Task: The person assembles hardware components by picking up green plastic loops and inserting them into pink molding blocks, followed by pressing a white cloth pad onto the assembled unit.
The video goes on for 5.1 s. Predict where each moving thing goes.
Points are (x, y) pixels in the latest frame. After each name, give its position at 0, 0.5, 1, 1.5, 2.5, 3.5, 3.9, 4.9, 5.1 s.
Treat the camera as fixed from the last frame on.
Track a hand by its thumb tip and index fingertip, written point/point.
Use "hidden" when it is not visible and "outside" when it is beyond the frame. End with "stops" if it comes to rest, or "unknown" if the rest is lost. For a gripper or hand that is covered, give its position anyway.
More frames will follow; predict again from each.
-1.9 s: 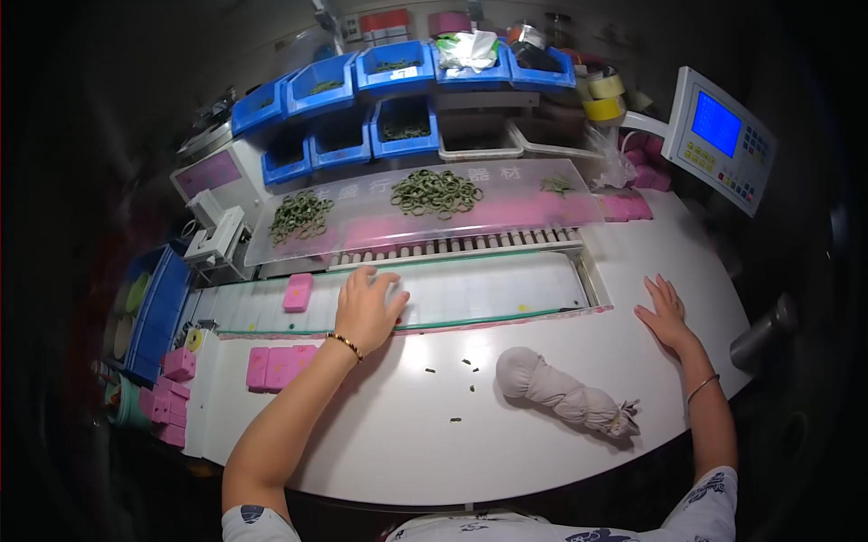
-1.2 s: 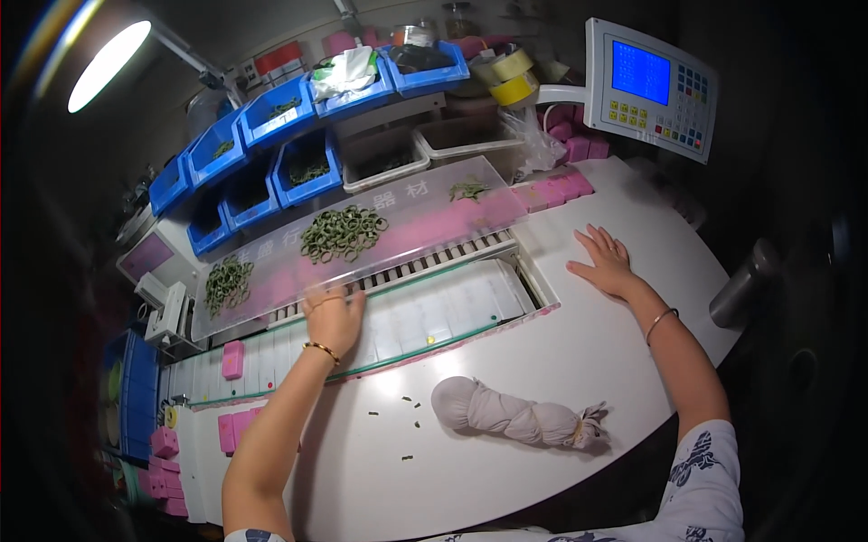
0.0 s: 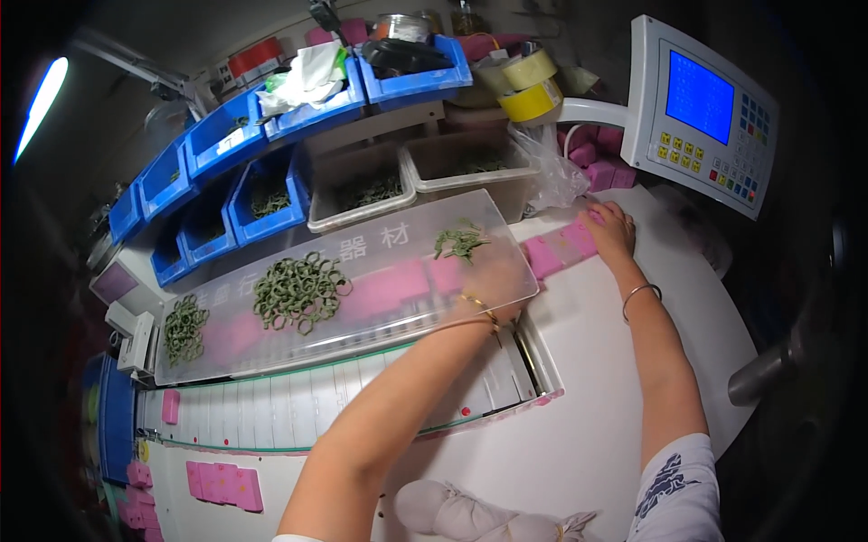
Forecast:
pink molding block: (248, 489) (248, 489) (248, 489) (305, 525) outside outside outside outside outside
row of pink molding blocks: (553, 251) (609, 355) (548, 415) (524, 470) stops
left hand: (537, 286)/(518, 253) (585, 409)/(573, 370) (421, 465)/(393, 436) (329, 533)/(297, 516) outside/(331, 525) (334, 539)/outside (302, 521)/(336, 526) outside outside
right hand: (583, 216)/(591, 207) (635, 299)/(642, 296) (610, 410)/(631, 361) outside outside outside outside outside outside

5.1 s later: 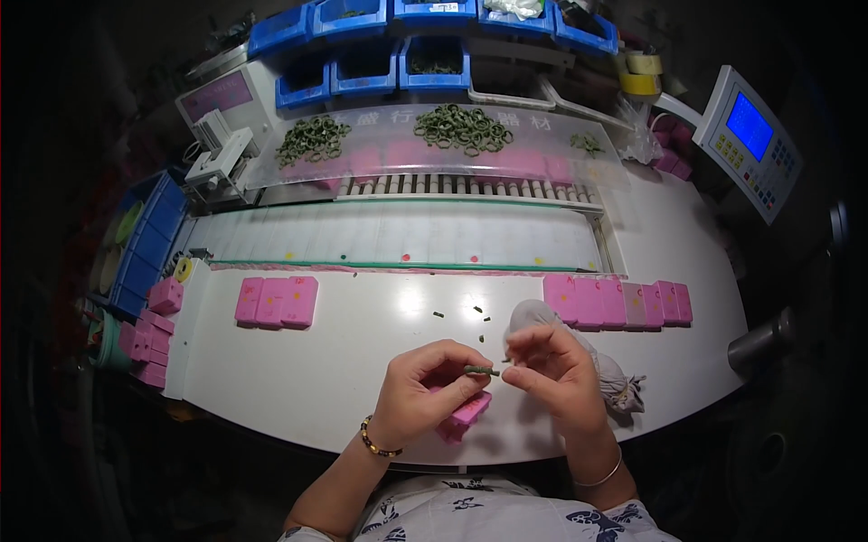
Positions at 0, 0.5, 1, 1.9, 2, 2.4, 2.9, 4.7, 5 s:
pink molding block: (462, 415) (457, 398) (443, 384) (411, 321) (420, 325) (457, 410) (420, 391) (417, 425) (417, 424)
green plastic loop: (479, 371) (480, 374) (495, 349) (489, 341) (492, 339) (488, 339) (455, 335) (475, 396) (475, 395)
left hand: (480, 383)/(485, 370) (473, 378)/(482, 360) (491, 393)/(447, 331) (341, 304)/(395, 291) (350, 302)/(403, 292) (466, 343)/(475, 338) (450, 338)/(451, 341) (469, 403)/(460, 405) (470, 403)/(461, 405)
right hand: (505, 382)/(508, 351) (499, 372)/(497, 359) (511, 359)/(518, 345) (505, 355)/(515, 347) (505, 354)/(516, 346) (501, 354)/(511, 343) (494, 374)/(506, 351) (480, 413)/(486, 388) (481, 411)/(488, 386)

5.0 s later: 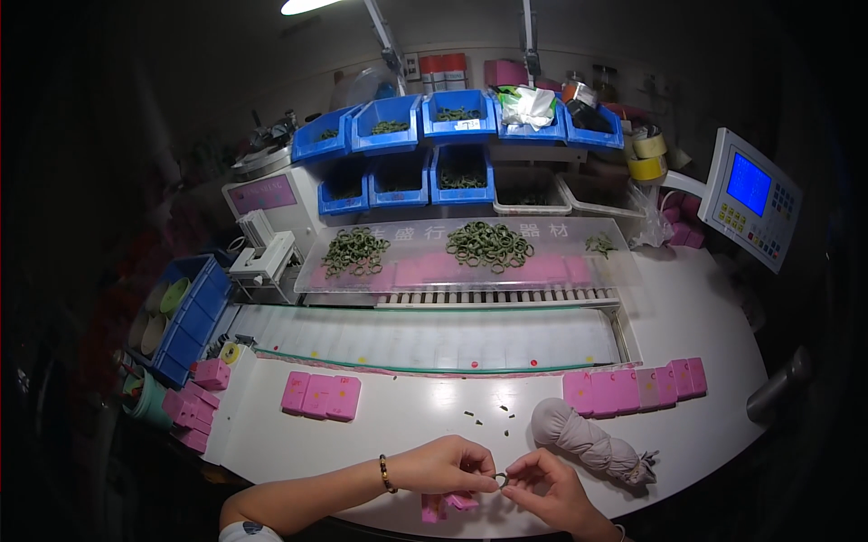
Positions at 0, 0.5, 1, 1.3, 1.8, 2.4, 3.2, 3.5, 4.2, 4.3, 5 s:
pink molding block: (446, 504) (441, 503) (439, 499) (438, 503) (438, 504) (423, 452) (387, 288) (459, 274) (511, 439) (499, 434) (495, 441)
green plastic loop: (499, 480) (496, 478) (493, 470) (493, 476) (497, 484) (469, 408) hidden hidden hidden hidden hidden
left hand: (495, 486)/(486, 488) (489, 483)/(479, 485) (491, 476)/(477, 481) (490, 483)/(486, 487) (488, 485)/(483, 486) (460, 414)/(460, 416) (424, 258)/(423, 263) (483, 227)/(484, 236) (502, 410)/(520, 417) (484, 390)/(510, 408) (479, 397)/(506, 409)
right hand: (504, 493)/(511, 472) (501, 496)/(508, 474) (506, 481)/(515, 466) (507, 483)/(516, 468) (511, 489)/(520, 472) (521, 483)/(524, 479) (513, 494)/(518, 492) (515, 495)/(520, 489) (528, 461)/(519, 446) (517, 475)/(501, 455) (583, 455)/(563, 414)

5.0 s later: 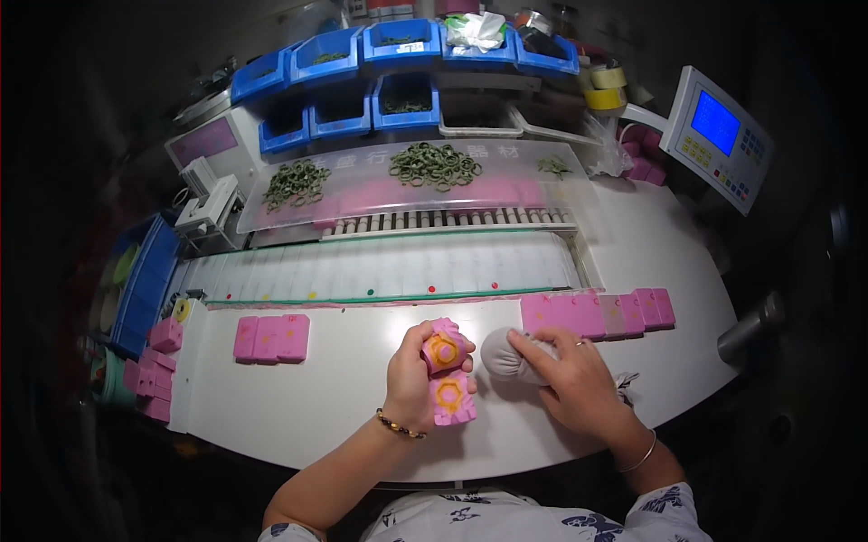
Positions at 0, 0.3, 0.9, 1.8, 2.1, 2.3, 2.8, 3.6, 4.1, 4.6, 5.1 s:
white knotted cloth pad: (542, 369) (515, 377) (496, 370) (495, 368) (495, 384) (560, 340) (579, 343) stops
pink molding block: (449, 371) (447, 387) (437, 379) (389, 367) (380, 360) (358, 330) (440, 358) (434, 342) (348, 281) (302, 261) (266, 263)
pink molding block: (293, 337) (293, 337) (293, 337) (293, 337) (293, 337) (293, 337) (293, 337) (293, 337) (293, 337) (293, 337) (337, 360)
left hand: (427, 325)/(457, 336) (427, 322)/(456, 321) (408, 326)/(451, 320) (351, 333)/(398, 320) (335, 323)/(384, 313) (322, 306)/(371, 310) (430, 348)/(445, 334) (460, 375)/(438, 353) (358, 299)/(341, 281) (305, 260)/(288, 256) (362, 372)/(335, 350)
right hand: (546, 385)/(519, 339) (506, 394)/(474, 366) (493, 390)/(448, 367) (495, 401)/(451, 374) (496, 406)/(451, 386) (565, 351)/(535, 314) (470, 380)/(468, 329) (446, 364)/(461, 340) (459, 343)/(471, 307) (456, 346)/(462, 317) (450, 360)/(452, 328)

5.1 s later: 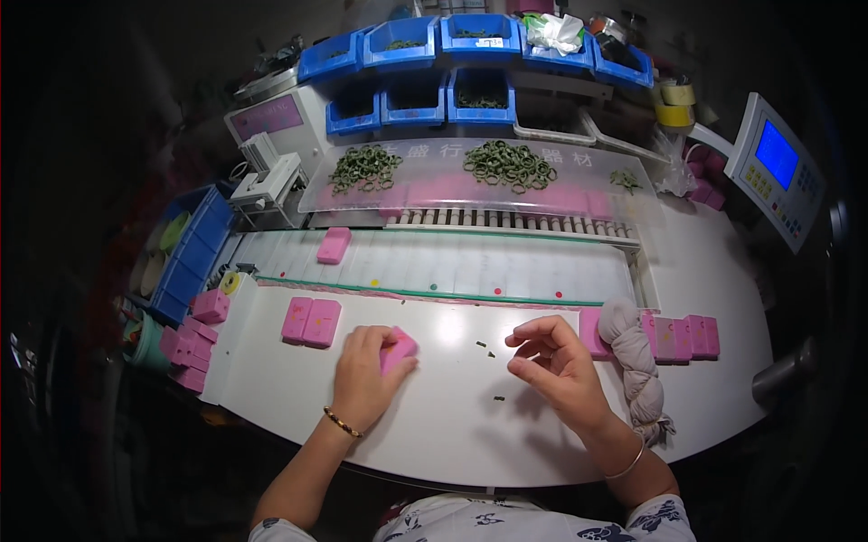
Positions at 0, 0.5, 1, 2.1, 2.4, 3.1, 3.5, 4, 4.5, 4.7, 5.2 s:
pink molding block: (397, 351) (537, 355) (540, 318) (499, 358) (487, 361) (493, 383) (499, 354) (496, 352) (503, 380) (483, 378) (576, 253)
green plastic loop: hidden hidden hidden (495, 377) (542, 334) (522, 329) (519, 327) (525, 334) (525, 331) (526, 347) hidden
left hand: (417, 365)/(394, 339) (522, 390)/(539, 312) (515, 315)/(509, 282) (489, 313)/(489, 312) (479, 294)/(497, 316) (515, 347)/(519, 351) (506, 340)/(509, 328) (510, 349)/(506, 341) (512, 346)/(508, 342) (508, 353)/(504, 355) (583, 200)/(578, 210)
right hand: (513, 366)/(520, 334) (521, 390)/(526, 336) (521, 364)/(532, 332) (510, 381)/(512, 366) (545, 342)/(564, 326) (533, 354)/(537, 345) (534, 366)/(536, 349) (535, 343)/(532, 327) (543, 330)/(537, 317) (581, 308)/(577, 293) (581, 318)/(594, 298)

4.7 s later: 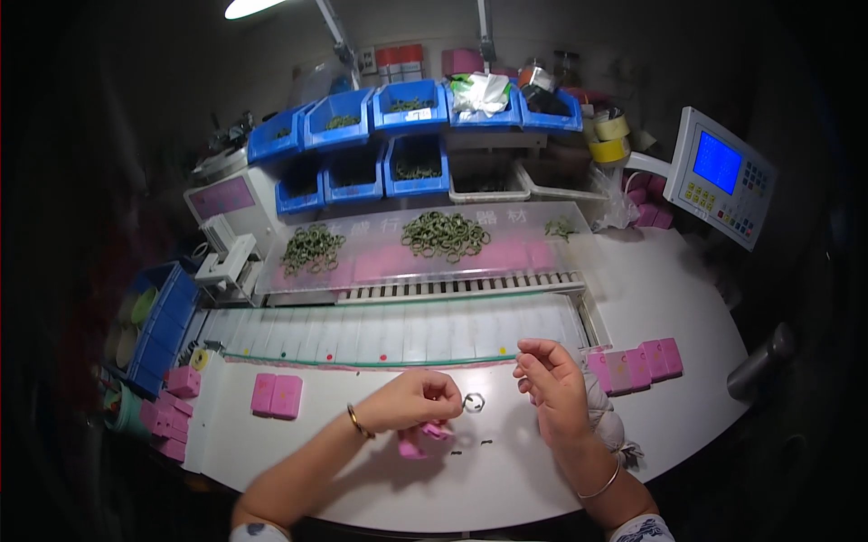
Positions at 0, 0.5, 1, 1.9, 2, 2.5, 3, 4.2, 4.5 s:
white knotted cloth pad: (605, 417) (605, 417) (605, 417) (550, 414) (546, 412) (508, 442) (503, 444) (592, 410) (592, 410)
pink molding block: (422, 439) (493, 319) (455, 391) (448, 412) (450, 413) (460, 421) (450, 413) (453, 411) (460, 420)
left hand: (457, 411)/(454, 413) (509, 262)/(508, 269) (433, 364)/(460, 375) (427, 371)/(452, 380) (429, 373)/(453, 378) (438, 375)/(470, 374) (418, 376)/(460, 369) (438, 411)/(449, 392) (447, 431)/(447, 408)
right hand: (521, 361)/(517, 347) (518, 373)/(530, 351) (469, 417)/(458, 402) (543, 443)/(531, 385) (544, 437)/(534, 381) (519, 452)/(479, 438) (516, 466)/(480, 447) (475, 425)/(475, 393) (472, 433)/(475, 412)

